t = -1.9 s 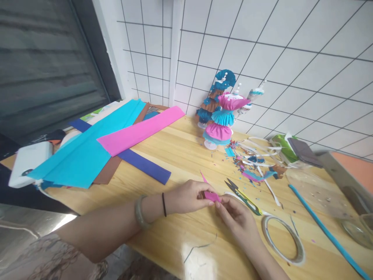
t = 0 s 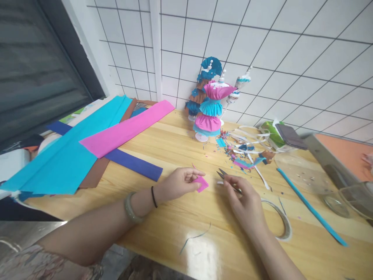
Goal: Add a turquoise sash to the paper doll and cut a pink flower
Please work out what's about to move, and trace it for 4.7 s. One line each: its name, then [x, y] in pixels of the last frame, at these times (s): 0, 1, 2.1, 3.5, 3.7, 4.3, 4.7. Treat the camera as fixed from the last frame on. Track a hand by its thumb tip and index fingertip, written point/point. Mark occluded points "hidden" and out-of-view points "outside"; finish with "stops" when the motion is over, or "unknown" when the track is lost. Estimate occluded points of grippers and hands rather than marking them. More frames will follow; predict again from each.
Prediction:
small folded pink paper piece: [201, 184] [198, 179] [200, 200] [190, 166] stops
yellow and black thread snips: [228, 180] [237, 177] [201, 155] stops
roll of white tape: [276, 220] [276, 220] [276, 220] [276, 220] [276, 220] [254, 233] [326, 263]
left hand: [204, 186]/[205, 178] [203, 179]/[200, 178] [202, 201]/[205, 202] [192, 164]/[191, 163] stops
right hand: [225, 184]/[223, 181] [238, 180]/[237, 180] [208, 201]/[212, 177] [247, 175]/[240, 165] [245, 181]/[241, 171] [255, 211]/[243, 211] [321, 248]/[308, 233]

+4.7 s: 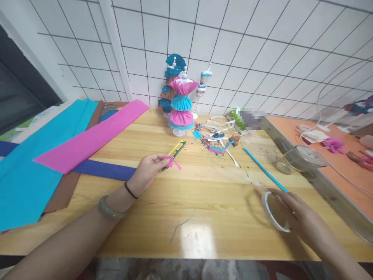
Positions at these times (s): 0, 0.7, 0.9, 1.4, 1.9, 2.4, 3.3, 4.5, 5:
small folded pink paper piece: [170, 162] [173, 163] [174, 165] [179, 175] [172, 165] [180, 176] [185, 176] [182, 175] [181, 174]
yellow and black thread snips: [177, 149] [177, 149] [177, 149] [177, 149] [194, 172] [192, 173] [197, 168] stops
roll of white tape: [277, 211] [281, 203] stops
left hand: [171, 161]/[171, 160] [174, 162]/[173, 161] [174, 164]/[175, 164] [182, 177]/[183, 180] [176, 164]/[176, 164] [185, 179]/[184, 166] [186, 182]/[186, 169] [185, 179]/[185, 169] [185, 175]/[182, 175]
right hand: [276, 202]/[268, 194] [272, 181]/[262, 172] [223, 171]/[217, 169] [195, 175]/[184, 166] [199, 174]/[191, 168] [184, 175]/[183, 181] [189, 170]/[193, 180] [187, 174]/[186, 179] [189, 172]/[185, 175]

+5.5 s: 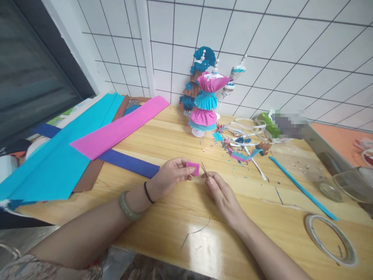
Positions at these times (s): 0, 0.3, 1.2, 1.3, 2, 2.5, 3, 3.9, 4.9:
left hand: [196, 170]/[196, 167] [197, 171]/[197, 169] [199, 177]/[194, 168] stops
right hand: [208, 179]/[200, 177] [206, 182]/[200, 185] [204, 183]/[199, 186] [204, 183]/[198, 185] [204, 183]/[198, 187] [204, 183]/[200, 189] [205, 184]/[202, 190] [205, 183]/[203, 192] [204, 184]/[205, 193]

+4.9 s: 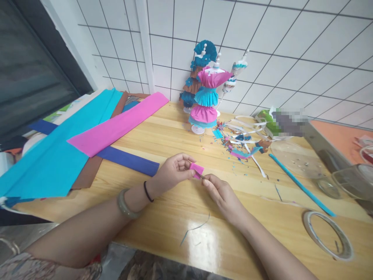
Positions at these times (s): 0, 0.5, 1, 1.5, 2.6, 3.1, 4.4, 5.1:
right hand: [204, 181]/[205, 191] [204, 180]/[203, 189] [205, 180]/[203, 188] [204, 179]/[203, 188] [205, 180]/[205, 191] [205, 182]/[207, 193] [205, 183]/[210, 196] [205, 184]/[210, 198]

